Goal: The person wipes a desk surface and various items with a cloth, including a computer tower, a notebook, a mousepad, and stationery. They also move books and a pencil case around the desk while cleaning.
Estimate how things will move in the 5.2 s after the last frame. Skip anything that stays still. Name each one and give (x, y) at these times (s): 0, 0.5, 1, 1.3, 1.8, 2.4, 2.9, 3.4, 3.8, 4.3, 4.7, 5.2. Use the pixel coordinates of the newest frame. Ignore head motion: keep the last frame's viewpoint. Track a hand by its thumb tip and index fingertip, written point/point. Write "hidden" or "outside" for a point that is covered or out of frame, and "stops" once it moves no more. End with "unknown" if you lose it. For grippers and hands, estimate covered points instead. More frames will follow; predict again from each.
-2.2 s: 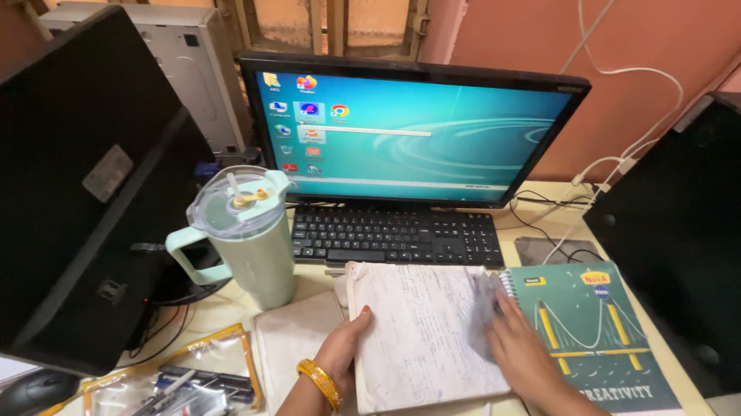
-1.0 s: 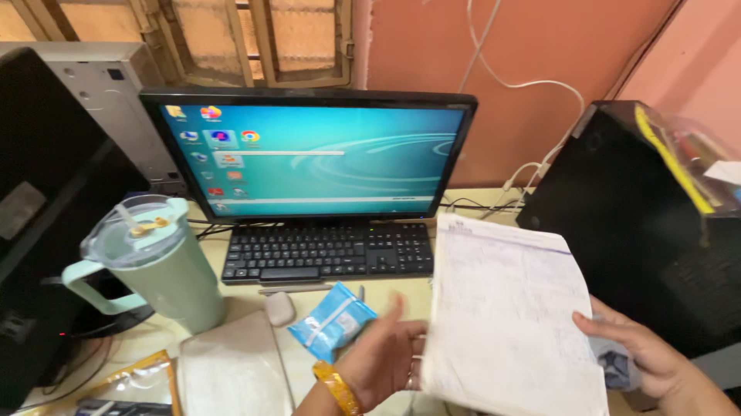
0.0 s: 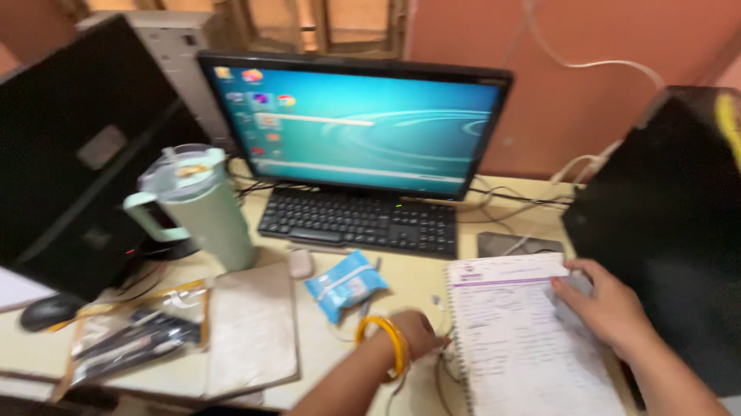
grey cleaning cloth: (573, 303) (254, 345) (268, 325) (286, 220) (239, 291) (287, 257) (350, 204) (286, 218) (249, 225) (203, 279) (185, 287) (256, 295)
white handwritten notepad: (527, 341) (548, 313) stops
beige covered book: (252, 327) (262, 310) (267, 289) (258, 281) (262, 272) (244, 267) (276, 278) (271, 287) (222, 298) (237, 338) (235, 298) (260, 285)
left hand: (447, 342)/(424, 342) (251, 327)/(226, 329) (237, 287)/(250, 299) (210, 261)/(242, 259) (197, 255)/(236, 257) (194, 257)/(234, 247) (153, 255)/(222, 262) (222, 261)/(235, 254) (189, 252)/(262, 254) (216, 268)/(274, 268) (224, 269)/(276, 271) (233, 261)/(281, 269)
right hand: (554, 286)/(569, 269) (267, 363)/(259, 322) (275, 363)/(262, 318) (280, 246)/(295, 219) (257, 321)/(229, 288) (258, 286)/(256, 247) (324, 222)/(338, 216) (267, 285)/(286, 278) (242, 258)/(260, 258) (240, 246)/(228, 209) (193, 273)/(185, 260) (255, 326)/(264, 286)

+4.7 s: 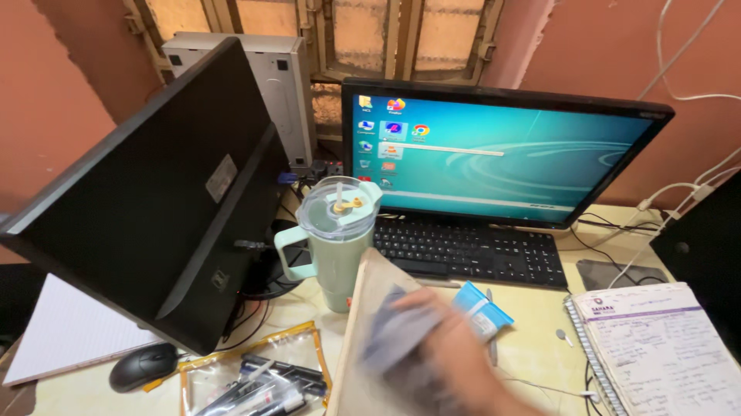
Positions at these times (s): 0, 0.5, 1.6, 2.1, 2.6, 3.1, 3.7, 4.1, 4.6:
grey cleaning cloth: (399, 341) (419, 341) outside (676, 379) (527, 342) (294, 375) (348, 369) (537, 328) (577, 318)
white handwritten notepad: (658, 350) (658, 350) (658, 350) (658, 350) (658, 350) (658, 350) (658, 350) (658, 350) (681, 357)
green Creativity spiral notebook: (586, 349) (586, 349) (586, 349) (586, 349) (586, 349) (586, 349) (586, 349) (596, 338) (605, 328)
beige covered book: (376, 341) (400, 326) (682, 385) (651, 351) (651, 351) (651, 351) (651, 351) (651, 351) (670, 366)
clear pencil case with orange trim: (252, 376) (252, 376) (252, 376) (252, 376) (252, 376) (248, 385) (292, 386) (296, 352) (296, 352)
left hand: (371, 309)/(417, 310) (375, 299)/(421, 307) (634, 380)/(600, 325) (654, 394)/(597, 349) (393, 363)/(370, 330) (208, 393)/(174, 394) (261, 383)/(237, 362) (509, 330)/(496, 330) (641, 361)/(590, 361)
right hand: (406, 324)/(390, 308) (422, 377)/(428, 331) outside (692, 389)/(680, 342) (529, 306)/(502, 289) (319, 410)/(309, 359) (380, 378)/(361, 366) (543, 333)/(543, 296) (709, 364)/(711, 353)

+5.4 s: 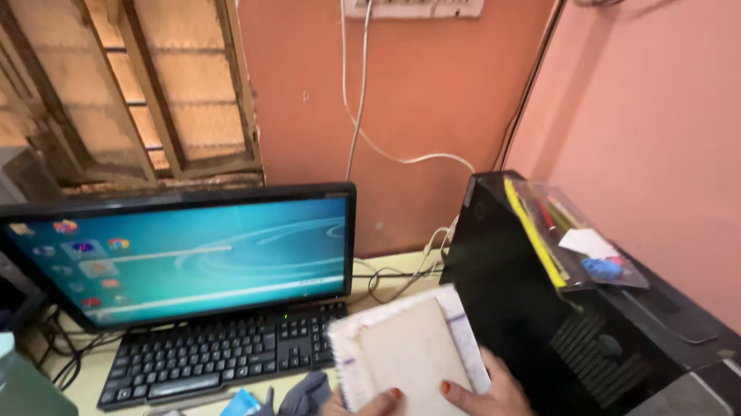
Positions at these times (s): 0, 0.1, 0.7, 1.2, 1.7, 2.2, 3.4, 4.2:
white handwritten notepad: (405, 352) (407, 327) (436, 272) (432, 247) (351, 277) (392, 379) hidden hidden
green Creativity spiral notebook: hidden hidden hidden hidden hidden (327, 375) outside (737, 254)
beige covered book: (411, 361) (398, 338) (420, 302) (400, 264) (320, 315) (408, 365) hidden (495, 375)
clear pouch with yellow zipper: (570, 237) (570, 237) (549, 222) (509, 211) hidden hidden hidden (532, 407)
left hand: (391, 391)/(382, 356) (371, 360)/(363, 334) (372, 313)/(372, 302) (359, 277)/(362, 253) (267, 333)/(275, 302) (343, 355)/(358, 358) (506, 169)/(502, 144) (437, 269)/(405, 255)
right hand: (445, 384)/(452, 341) (448, 352)/(477, 302) (546, 265)/(563, 196) (564, 249)/(531, 222) (461, 331)/(447, 329) (435, 362)/(436, 348) (662, 152)/(650, 133) (543, 211)/(535, 176)

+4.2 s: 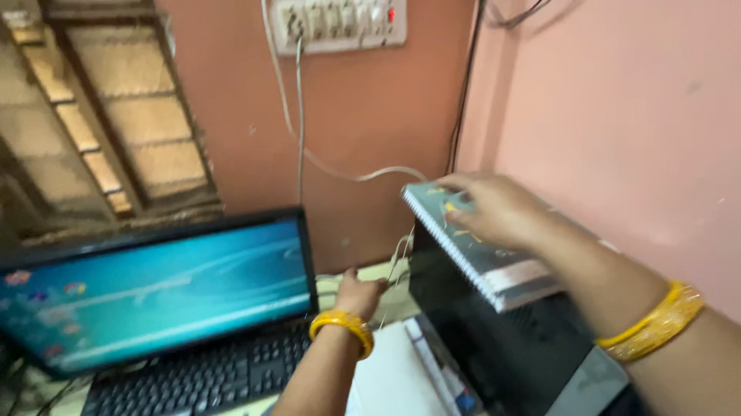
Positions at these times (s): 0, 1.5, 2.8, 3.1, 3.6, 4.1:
white handwritten notepad: hidden (284, 331) (522, 236) (516, 235) (521, 251) (521, 251)
green Creativity spiral notebook: (492, 248) (456, 224) stops
beige covered book: (391, 376) (391, 376) hidden hidden outside (410, 415)
left hand: (382, 282)/(355, 273) (207, 350)/(211, 361) (480, 209)/(461, 198) (476, 224)/(423, 204) (361, 363)/(347, 373) outside
right hand: (455, 221)/(448, 191) (334, 349)/(357, 308) (543, 204)/(534, 192) (531, 185)/(533, 166) (383, 367)/(387, 340) outside/(432, 372)

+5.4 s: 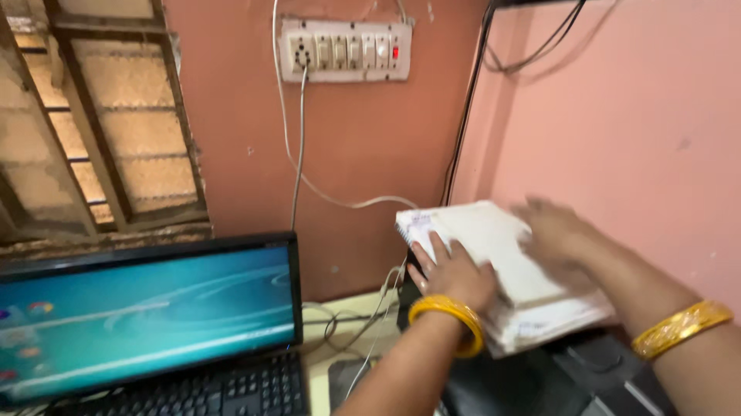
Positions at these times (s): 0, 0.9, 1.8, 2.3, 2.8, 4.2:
beige covered book: (504, 254) (514, 272) stops
clear pouch with yellow zipper: hidden outside (523, 238) (524, 259) stops
grey mousepad: (357, 381) (357, 381) (357, 381) (357, 381) outside outside
left hand: (484, 263)/(445, 237) outside (533, 251)/(518, 228) outside outside outside
right hand: (518, 239)/(508, 200) outside/(403, 400) (561, 251)/(537, 223) outside/(407, 413) outside outside/(310, 381)

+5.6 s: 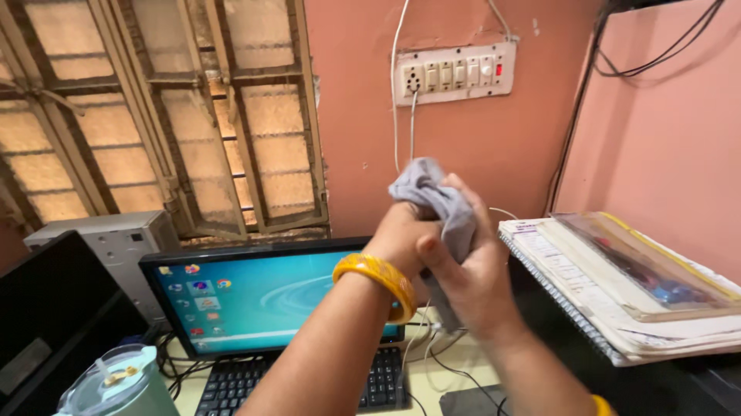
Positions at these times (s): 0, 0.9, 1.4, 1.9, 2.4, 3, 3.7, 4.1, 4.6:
grey cleaning cloth: (440, 220) (438, 336) (515, 242) (637, 105) outside (535, 187) (187, 281) (354, 268) (225, 302)
white wired earphones: (423, 214) (399, 190) (480, 133) (578, 138) (618, 242) hidden hidden hidden hidden
left hand: (451, 230)/(459, 223) (360, 73)/(372, 73) (515, 125)/(496, 105) (593, 217)/(596, 217) (565, 237)/(564, 229) (475, 168)/(504, 175) (148, 255)/(142, 241) (165, 264)/(163, 245) (159, 256)/(161, 249)
right hand: (429, 244)/(451, 182) (471, 277)/(456, 265) (478, 133)/(467, 140) (666, 8)/(636, 6) (702, 254)/(688, 198) (521, 138)/(513, 114) (176, 270)/(160, 244) (346, 247)/(347, 225) (190, 332)/(171, 305)

